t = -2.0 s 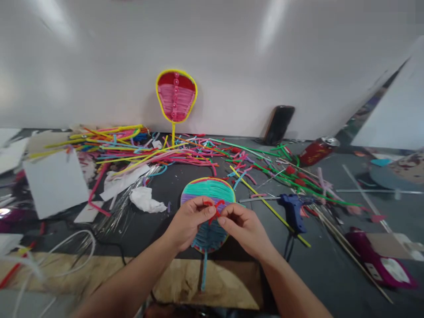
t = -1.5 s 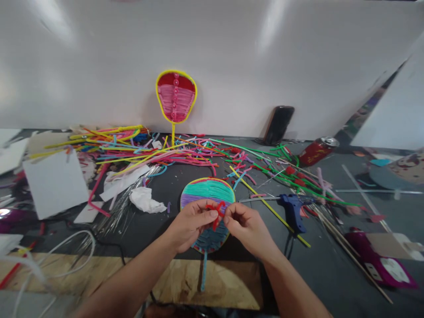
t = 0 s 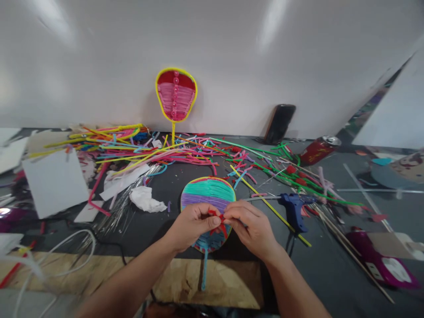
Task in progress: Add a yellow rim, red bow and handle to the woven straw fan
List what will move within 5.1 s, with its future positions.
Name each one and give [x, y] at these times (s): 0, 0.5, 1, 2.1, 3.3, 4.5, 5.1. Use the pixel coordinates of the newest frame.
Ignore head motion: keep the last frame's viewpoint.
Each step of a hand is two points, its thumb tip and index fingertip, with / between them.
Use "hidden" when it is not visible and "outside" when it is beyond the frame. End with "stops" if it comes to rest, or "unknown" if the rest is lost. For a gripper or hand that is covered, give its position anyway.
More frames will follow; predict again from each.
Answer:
left hand: [226, 220]/[221, 223] [226, 224]/[221, 228] [221, 225]/[219, 228] [224, 225]/[219, 226] [221, 225]/[219, 230] [215, 214]/[218, 219] [215, 216]/[218, 223]

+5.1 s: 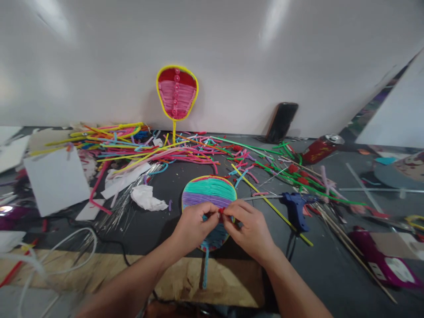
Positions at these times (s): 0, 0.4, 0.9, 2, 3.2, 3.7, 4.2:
red pipe cleaner bow: [221, 212] [224, 216] [224, 225] [224, 216] [224, 215] [221, 208] [226, 207]
left hand: [216, 214]/[220, 221] [219, 220]/[222, 226] [229, 224]/[223, 231] [224, 216]/[221, 223] [223, 219]/[221, 226] [220, 208]/[222, 211] [221, 210]/[228, 205]
right hand: [226, 215]/[221, 220] [229, 209]/[223, 210] [227, 216]/[227, 224] [232, 207]/[227, 215] [226, 212]/[229, 221] [224, 212]/[222, 214] [225, 207]/[224, 217]

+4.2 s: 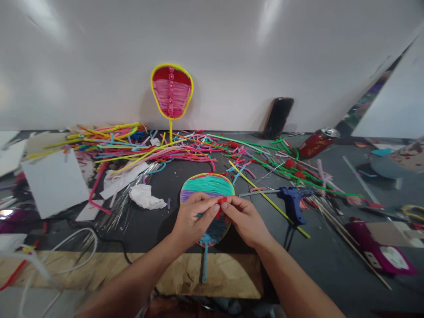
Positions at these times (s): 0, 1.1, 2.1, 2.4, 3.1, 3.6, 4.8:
left hand: [217, 206]/[224, 201] [216, 203]/[216, 207] [218, 204]/[218, 198] [217, 203]/[216, 207] [216, 199]/[215, 202] [215, 200]/[216, 209] [214, 203]/[214, 212]
right hand: [221, 203]/[221, 212] [218, 207]/[221, 216] [218, 207]/[221, 216] [216, 210]/[219, 218] [219, 205]/[218, 217] [224, 200]/[227, 212] [223, 204]/[224, 212]

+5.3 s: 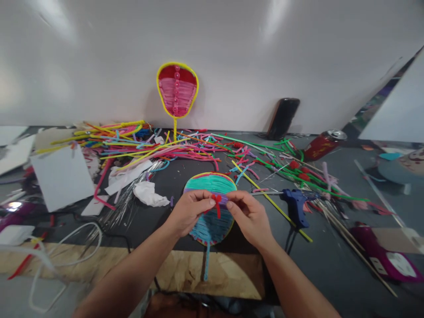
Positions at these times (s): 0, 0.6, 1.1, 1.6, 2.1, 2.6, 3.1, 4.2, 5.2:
left hand: [217, 201]/[214, 205] [219, 202]/[216, 206] [218, 200]/[214, 205] [221, 201]/[217, 205] [222, 203]/[217, 210] [222, 202]/[218, 209] [221, 205]/[219, 207] [220, 205]/[221, 209] [218, 208]/[221, 211]
right hand: [228, 203]/[225, 200] [223, 215]/[214, 216] [223, 212]/[215, 213] [223, 212]/[215, 212] [224, 212]/[214, 213] [223, 213]/[216, 214] [224, 208]/[225, 214] [223, 206]/[229, 218] [223, 205]/[228, 219]

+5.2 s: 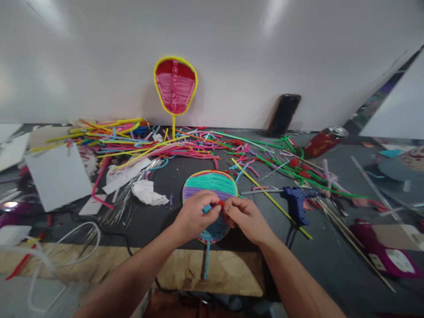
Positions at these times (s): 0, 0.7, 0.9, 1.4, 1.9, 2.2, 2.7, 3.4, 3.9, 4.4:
red pipe cleaner bow: [221, 205] [222, 203] [222, 206] [222, 206] [224, 207] [226, 207] [223, 208] [220, 201] [223, 194] [219, 197]
left hand: [218, 207]/[221, 210] [221, 203]/[219, 206] [221, 207]/[221, 212] [224, 209]/[220, 213] [226, 208]/[222, 214] [225, 210]/[223, 212] [223, 209]/[221, 211] [221, 203]/[218, 204] [222, 202]/[224, 196] [224, 202]/[219, 209]
right hand: [223, 204]/[228, 218] [230, 203]/[226, 205] [232, 204]/[229, 205] [231, 208]/[225, 210] [224, 214]/[231, 217] [225, 214]/[231, 218] [225, 206]/[224, 205] [222, 208]/[223, 212] [230, 198]/[231, 205] [232, 197]/[228, 199]

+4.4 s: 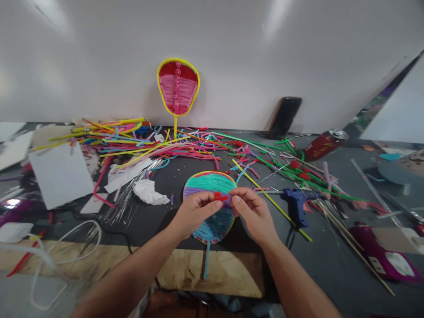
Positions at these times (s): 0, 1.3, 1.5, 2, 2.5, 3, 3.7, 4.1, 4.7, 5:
left hand: [225, 202]/[220, 209] [223, 206]/[219, 206] [224, 204]/[220, 205] [223, 200]/[223, 204] [219, 201]/[217, 203] [225, 203]/[225, 199] [224, 204]/[223, 201] [225, 204]/[221, 205] [222, 201]/[218, 201] [222, 199]/[219, 198]
right hand: [232, 198]/[229, 199] [225, 203]/[223, 202] [225, 203]/[224, 202] [228, 202]/[226, 200] [226, 201]/[224, 202] [227, 199]/[227, 206] [228, 199]/[229, 206] [226, 199]/[226, 206] [226, 201]/[224, 203] [225, 199]/[227, 208]

